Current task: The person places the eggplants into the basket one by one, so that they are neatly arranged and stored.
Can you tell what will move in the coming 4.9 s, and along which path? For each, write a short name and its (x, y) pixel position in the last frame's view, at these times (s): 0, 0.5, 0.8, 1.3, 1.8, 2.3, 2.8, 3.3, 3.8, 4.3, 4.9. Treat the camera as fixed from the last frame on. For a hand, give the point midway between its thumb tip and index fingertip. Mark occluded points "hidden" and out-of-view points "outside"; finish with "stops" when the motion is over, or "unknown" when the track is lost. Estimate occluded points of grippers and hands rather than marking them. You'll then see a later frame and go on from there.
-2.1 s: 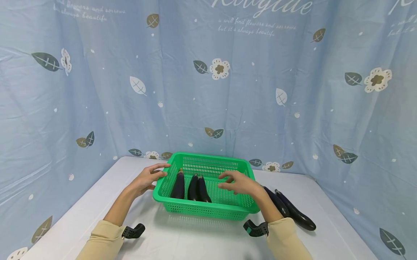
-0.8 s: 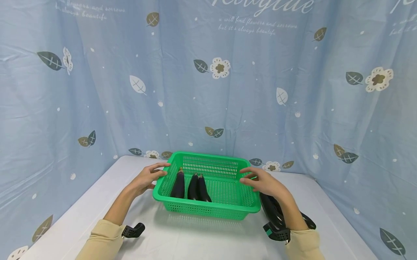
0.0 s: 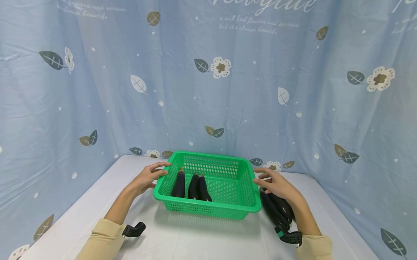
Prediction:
right hand: (254, 177) (263, 178) (266, 180) (274, 183) (279, 189) (283, 194) (284, 196) (286, 202) (288, 205) stops

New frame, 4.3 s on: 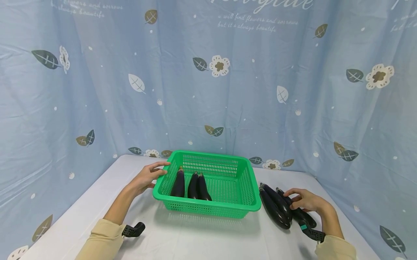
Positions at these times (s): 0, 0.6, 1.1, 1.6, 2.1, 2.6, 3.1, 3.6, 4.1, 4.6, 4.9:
dark purple eggplant: (296, 211) (296, 211) (296, 211) (296, 211) (296, 210) (296, 208) (297, 205) (295, 200) (292, 198) (289, 195) (285, 194)
right hand: (289, 204) (289, 204) (290, 204) (290, 204) (290, 203) (291, 201) (290, 197) (289, 191) (287, 189) (284, 188) (280, 186)

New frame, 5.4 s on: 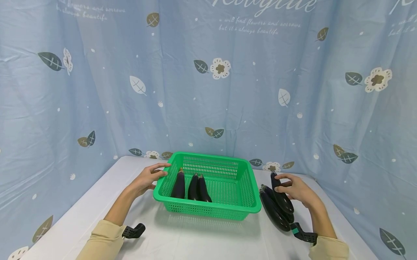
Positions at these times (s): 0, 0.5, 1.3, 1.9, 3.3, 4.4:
dark purple eggplant: (281, 194) (277, 191) (272, 189) (268, 187) (249, 179) (235, 183)
right hand: (276, 186) (273, 182) (268, 180) (263, 178) (244, 170) (228, 174)

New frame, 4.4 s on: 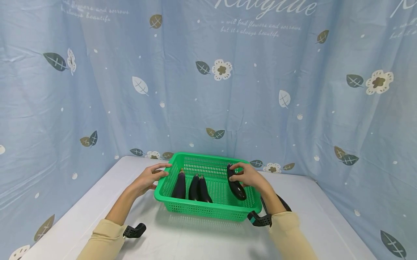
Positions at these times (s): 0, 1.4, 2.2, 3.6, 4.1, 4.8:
dark purple eggplant: (235, 183) (222, 190) (215, 192) (212, 193) stops
right hand: (229, 175) (214, 183) (207, 187) (204, 190) (205, 191) (208, 192)

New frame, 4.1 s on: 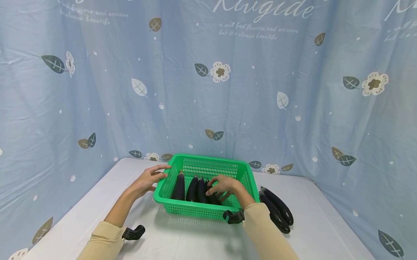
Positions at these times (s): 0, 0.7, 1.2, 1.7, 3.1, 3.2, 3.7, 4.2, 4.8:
right hand: (205, 192) (207, 192) (212, 191) (219, 188) (248, 178) (250, 178) (257, 182) (262, 188) (269, 190)

